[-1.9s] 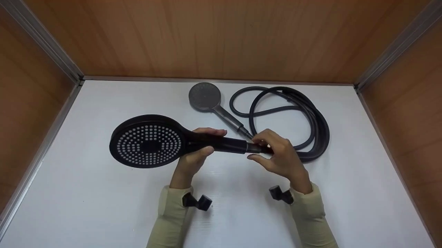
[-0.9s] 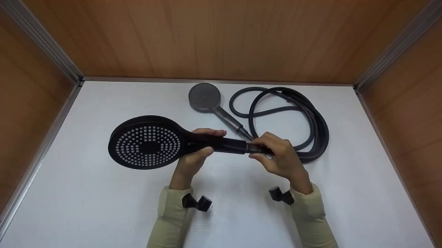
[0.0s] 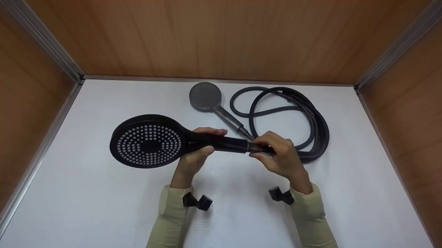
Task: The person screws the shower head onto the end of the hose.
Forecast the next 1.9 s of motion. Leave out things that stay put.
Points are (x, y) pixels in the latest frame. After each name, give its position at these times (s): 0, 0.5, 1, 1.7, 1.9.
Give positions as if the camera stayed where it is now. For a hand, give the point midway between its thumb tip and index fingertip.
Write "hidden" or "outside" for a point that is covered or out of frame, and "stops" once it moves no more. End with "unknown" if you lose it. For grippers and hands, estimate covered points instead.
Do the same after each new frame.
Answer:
large black shower head: (169, 141) (170, 142) (170, 142) (172, 132) hidden

